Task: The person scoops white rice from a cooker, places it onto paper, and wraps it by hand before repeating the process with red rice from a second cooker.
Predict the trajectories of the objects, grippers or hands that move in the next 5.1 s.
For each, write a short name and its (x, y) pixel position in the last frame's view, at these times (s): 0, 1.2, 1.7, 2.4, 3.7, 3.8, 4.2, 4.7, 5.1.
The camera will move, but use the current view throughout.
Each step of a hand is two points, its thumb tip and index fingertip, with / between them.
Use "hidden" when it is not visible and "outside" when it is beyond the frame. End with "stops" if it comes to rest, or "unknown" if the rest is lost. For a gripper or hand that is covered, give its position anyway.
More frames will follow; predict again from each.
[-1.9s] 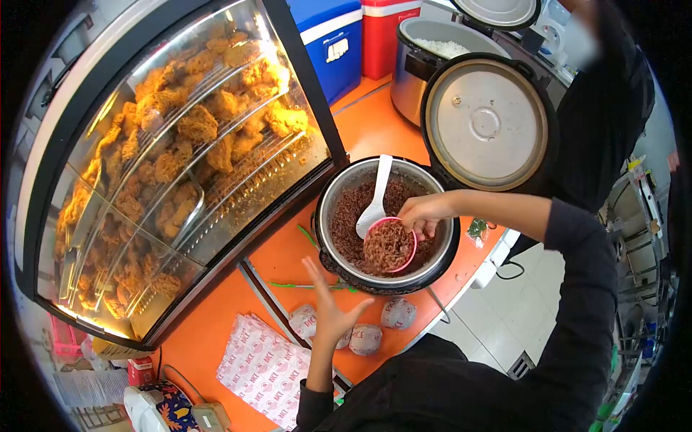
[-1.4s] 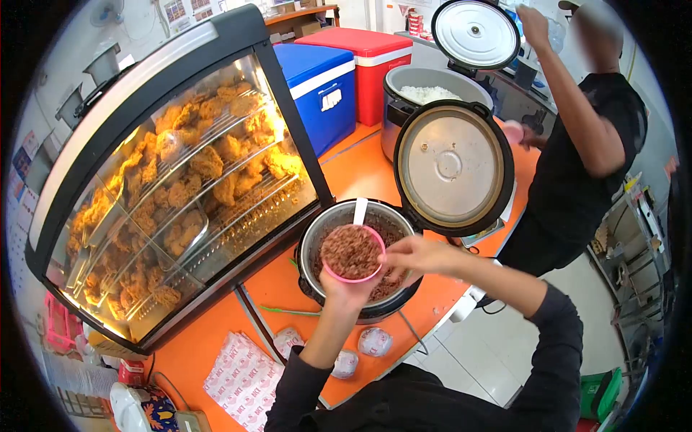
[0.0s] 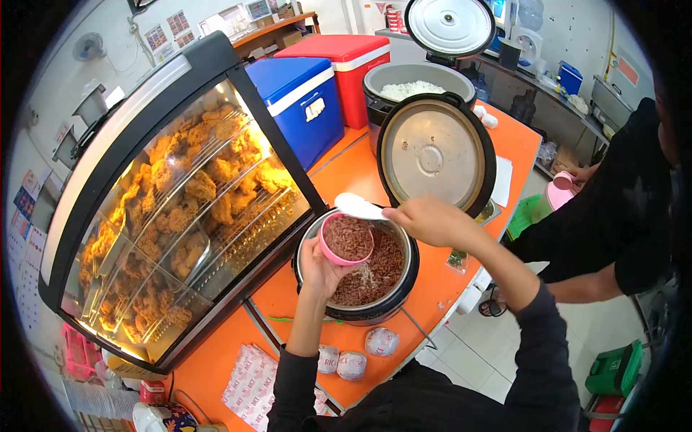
pink plastic bowl: (347, 240) (276, 304) (276, 393) (317, 269) (261, 408) stops
white rice paddle: (365, 210) (362, 252) (331, 313) stops
printed rice wrapping paper sheet: (257, 389) (257, 389) (257, 389) (257, 389) (257, 389) (268, 400) stops
molded portion of red rice: (348, 238) (274, 305) (274, 395) (260, 408) stops
left hand: (317, 232)/(343, 222) (250, 312)/(259, 289) (263, 422)/(244, 422) outside (264, 431)/(249, 430) (266, 427)/(246, 427) (263, 427)/(254, 428) outside/(262, 429) outside
right hand: (381, 221)/(406, 235) (361, 256)/(365, 241) (269, 383)/(260, 389) (300, 289)/(299, 256) (272, 417)/(248, 410) (272, 417)/(248, 410) (270, 417)/(247, 409) (265, 431)/(266, 425) (271, 431)/(274, 426)

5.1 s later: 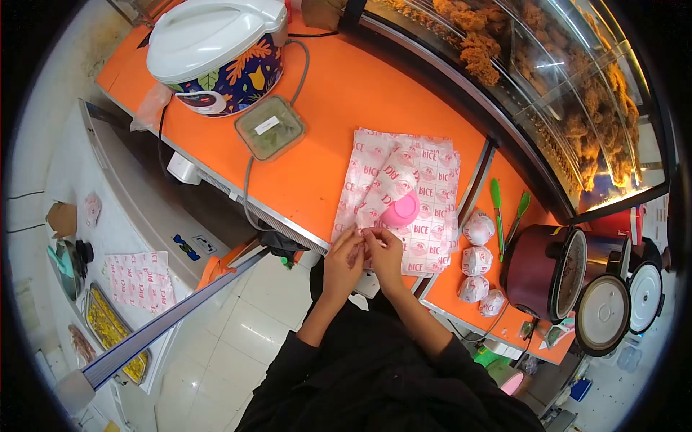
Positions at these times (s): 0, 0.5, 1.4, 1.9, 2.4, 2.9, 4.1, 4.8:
pink plastic bowl: (400, 207) (401, 202) (560, 262) stops
printed rice wrapping paper sheet: (400, 199) (396, 201) (404, 205) (393, 216) (393, 208) (393, 207) (396, 224) (395, 226)
molded portion of red rice: (402, 207) (402, 207) (402, 207) (392, 226) (395, 207) (395, 207) hidden hidden
left hand: (360, 246)/(362, 233) (341, 234)/(330, 219) (358, 248)/(359, 243) (357, 257)/(342, 230) (349, 208)/(338, 204) (404, 264)/(401, 230) (367, 233)/(364, 223) (378, 237)/(382, 204)
right hand: (367, 233)/(369, 229) (399, 217)/(419, 185) (403, 269)/(407, 252) (395, 287)/(392, 278) (435, 228)/(434, 235) (398, 174)/(406, 154) (419, 240)/(431, 225) (408, 241)/(419, 221)

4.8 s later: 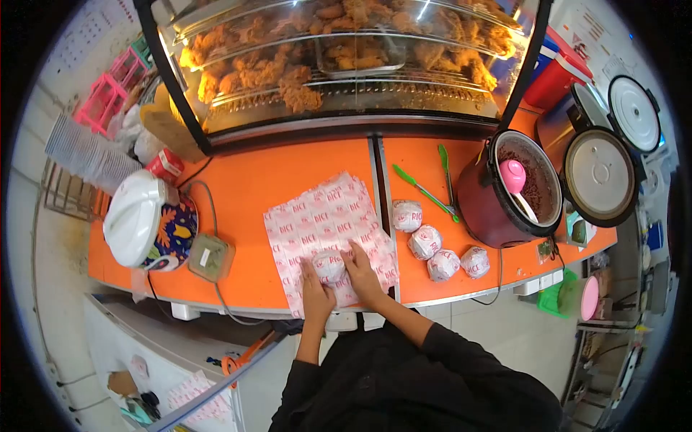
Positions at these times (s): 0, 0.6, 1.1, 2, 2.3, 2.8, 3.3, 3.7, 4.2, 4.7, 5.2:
pink plastic bowl: (511, 175) (511, 175) (511, 175) (520, 170) (511, 174) (488, 228) (473, 244) (490, 232) (497, 242) (498, 247) (496, 248)
white rice paddle: (522, 202) (522, 202) (522, 202) (522, 202) (522, 202) (522, 202) (532, 156) (512, 149) (537, 150) (543, 147) (538, 159)
printed rice wrapping paper sheet: (330, 267) (361, 266) (400, 185) (407, 187) stops
left hand: (323, 283)/(305, 260) (349, 263)/(350, 253) (408, 186)/(390, 182) (498, 185)/(471, 151) (497, 180)/(470, 146) (504, 270)/(477, 199) (478, 271)/(464, 220) (479, 248)/(495, 215) (486, 260)/(500, 223) stops
right hand: (347, 271)/(342, 252) (363, 262)/(362, 241) (546, 208)/(552, 196) (519, 178)/(527, 161) (511, 186)/(514, 158) (534, 210)/(528, 204) (540, 185)/(536, 168) (520, 172)/(515, 161) (542, 180)/(540, 159) (544, 183)/(544, 161) (545, 187)/(546, 189)

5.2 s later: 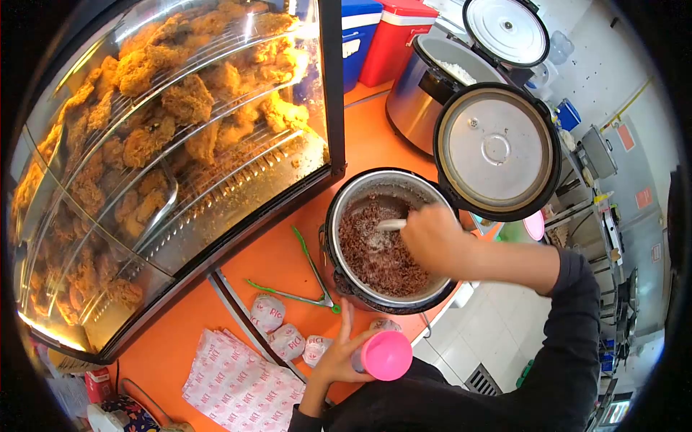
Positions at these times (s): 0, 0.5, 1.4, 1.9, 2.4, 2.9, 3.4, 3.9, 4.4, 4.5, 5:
pink plastic bowl: (386, 355) (377, 336) (379, 335) (376, 331) (382, 331) (402, 334) (396, 336) (407, 213) (391, 261) (391, 262) (406, 269)
white rice paddle: (394, 225) (379, 222) (356, 217) (389, 252) (379, 230) (392, 259) (424, 200) stops
left hand: (379, 373)/(384, 329) (369, 360)/(371, 312) (376, 360)/(373, 310) (377, 358)/(371, 308) (387, 357)/(376, 310) (404, 361)/(390, 316) (412, 357)/(368, 313) (399, 317)/(318, 268) (398, 308)/(335, 267) (398, 307)/(335, 267) (402, 312)/(339, 269)
right hand: (422, 249)/(424, 248) (414, 239)/(413, 236) (383, 231)/(374, 221) (425, 250)/(402, 246) (405, 234)/(383, 231) (425, 259)/(419, 252) (426, 314)/(393, 284) (427, 234)/(413, 202) (405, 274)/(403, 255) (405, 276)/(403, 256) (420, 274)/(412, 258)

